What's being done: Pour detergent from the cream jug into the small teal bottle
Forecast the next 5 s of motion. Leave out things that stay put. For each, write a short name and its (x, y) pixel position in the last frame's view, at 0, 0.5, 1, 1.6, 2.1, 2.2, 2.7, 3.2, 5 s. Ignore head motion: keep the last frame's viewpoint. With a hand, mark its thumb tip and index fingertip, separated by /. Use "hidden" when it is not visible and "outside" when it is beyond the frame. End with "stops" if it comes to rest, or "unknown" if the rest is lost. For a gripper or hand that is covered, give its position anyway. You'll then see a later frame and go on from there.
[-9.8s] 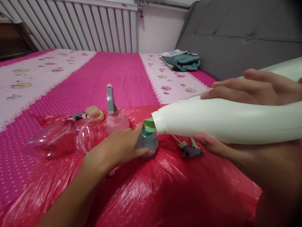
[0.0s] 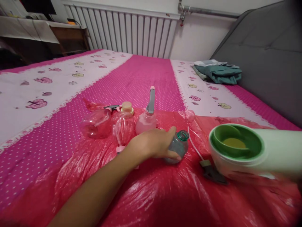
left hand: (178, 161)/(173, 135) (177, 159)/(172, 137) (180, 156)/(179, 134) (182, 155)/(180, 134) (183, 155)/(182, 132) stops

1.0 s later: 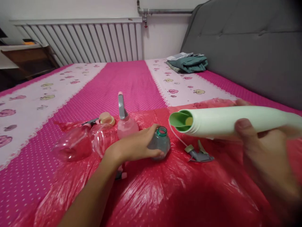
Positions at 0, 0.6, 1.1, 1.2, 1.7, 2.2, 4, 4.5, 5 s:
cream detergent jug with green spout: hidden (258, 122) (260, 121) (261, 121) (263, 118) (263, 116) hidden hidden (261, 118)

